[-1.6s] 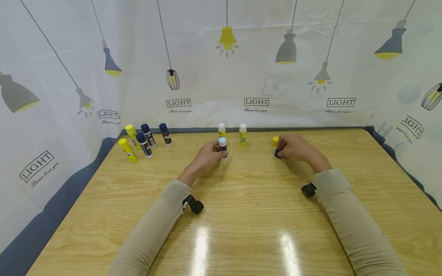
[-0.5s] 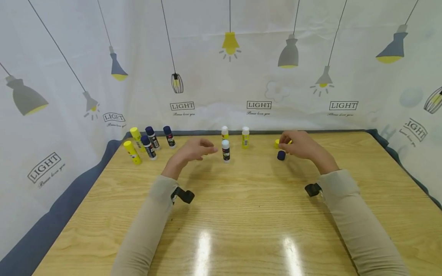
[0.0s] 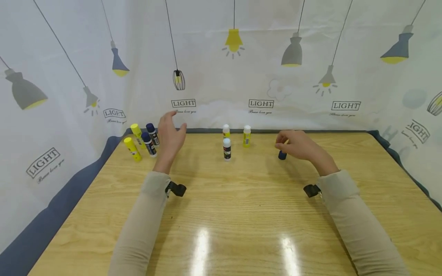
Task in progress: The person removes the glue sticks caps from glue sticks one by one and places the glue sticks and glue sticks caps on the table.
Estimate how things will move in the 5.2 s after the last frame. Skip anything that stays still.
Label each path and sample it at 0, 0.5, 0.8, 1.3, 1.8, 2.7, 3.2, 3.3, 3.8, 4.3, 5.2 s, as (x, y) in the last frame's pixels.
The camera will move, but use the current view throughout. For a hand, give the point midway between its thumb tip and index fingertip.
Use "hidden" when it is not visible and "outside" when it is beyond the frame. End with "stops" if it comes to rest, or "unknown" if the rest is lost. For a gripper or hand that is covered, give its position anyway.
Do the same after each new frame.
dark blue glue stick: hidden hidden hidden hidden (172, 134) (192, 139) (204, 135) (206, 133) (222, 137) (235, 146) (241, 155)
dark blue glue stick cap: hidden hidden hidden (167, 125) (169, 125) (189, 127) (206, 121) (210, 120) (228, 129) (243, 141) (251, 151)
left hand: (184, 119) (181, 124) (181, 125) (181, 128) (182, 128) (195, 128) (209, 126) (212, 126) (226, 129) (238, 138) (248, 151)
right hand: (273, 145) (278, 139) (285, 134) (282, 137) (279, 139) (276, 141) (270, 143) (268, 144) (261, 145) (253, 144) (251, 153)

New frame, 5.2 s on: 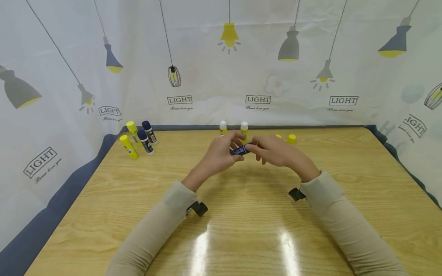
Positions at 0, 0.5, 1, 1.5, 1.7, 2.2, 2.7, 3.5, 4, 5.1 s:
left hand: (245, 148) (247, 152) stops

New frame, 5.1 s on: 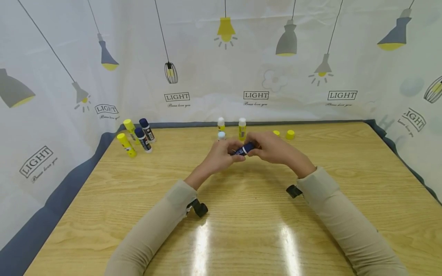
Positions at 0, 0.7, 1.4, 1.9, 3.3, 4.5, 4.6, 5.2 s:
dark blue glue stick: (239, 152) (240, 151) (240, 150) (239, 151) (239, 150) (245, 153) (246, 150) (247, 142)
dark blue glue stick cap: (249, 146) (250, 145) (249, 144) (249, 144) (249, 143) (257, 139) (258, 138) (262, 134)
left hand: (245, 152) (246, 150) (245, 149) (246, 151) (245, 150) (249, 149) (249, 147) (249, 140)
right hand: (245, 150) (245, 147) (245, 147) (245, 147) (245, 146) (252, 141) (253, 140) (257, 135)

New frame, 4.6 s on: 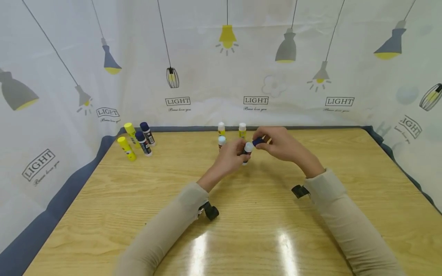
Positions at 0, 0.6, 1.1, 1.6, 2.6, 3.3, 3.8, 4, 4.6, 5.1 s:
dark blue glue stick cap: (258, 142) (263, 138) (264, 138) (266, 138) (281, 134) (282, 137) (289, 138) (292, 141) (292, 149) (295, 152)
left hand: (249, 151) (249, 144) (247, 139) (257, 137) (172, 118) (130, 121) (142, 125) (142, 126) (146, 129) (146, 132)
right hand: (253, 144) (258, 139) (256, 140) (258, 140) (274, 137) (275, 139) (282, 141) (284, 144) (287, 149) (290, 152)

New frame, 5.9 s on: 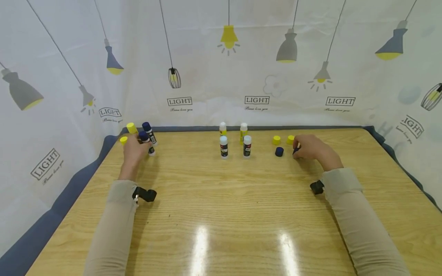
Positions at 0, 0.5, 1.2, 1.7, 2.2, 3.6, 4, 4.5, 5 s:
dark blue glue stick: (147, 143) (148, 143) (157, 143) (175, 139) (191, 137) (226, 141) (235, 145) (247, 147) (249, 150)
left hand: (151, 140) (154, 143) (163, 143) (181, 140) (197, 140) (229, 146) (237, 150) (247, 151) (248, 154)
right hand: (291, 151) (292, 150) (289, 144) (283, 142) (279, 141) (265, 139) (258, 139) (250, 139) (249, 144)

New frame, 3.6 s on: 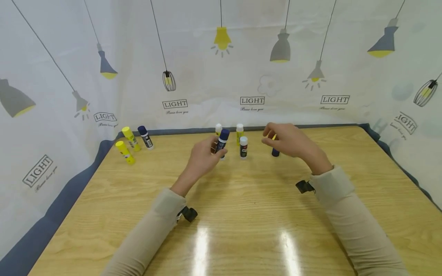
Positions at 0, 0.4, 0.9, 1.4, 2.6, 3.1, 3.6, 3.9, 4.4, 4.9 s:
dark blue glue stick: (222, 143) (230, 146) (242, 148) (244, 151) (241, 151) stops
left hand: (225, 147) (233, 151) (243, 152) (244, 154) (242, 153) (241, 155) (241, 153) (241, 152) (240, 154) (240, 157)
right hand: (261, 140) (254, 140) (246, 139) (244, 145) (246, 149) stops

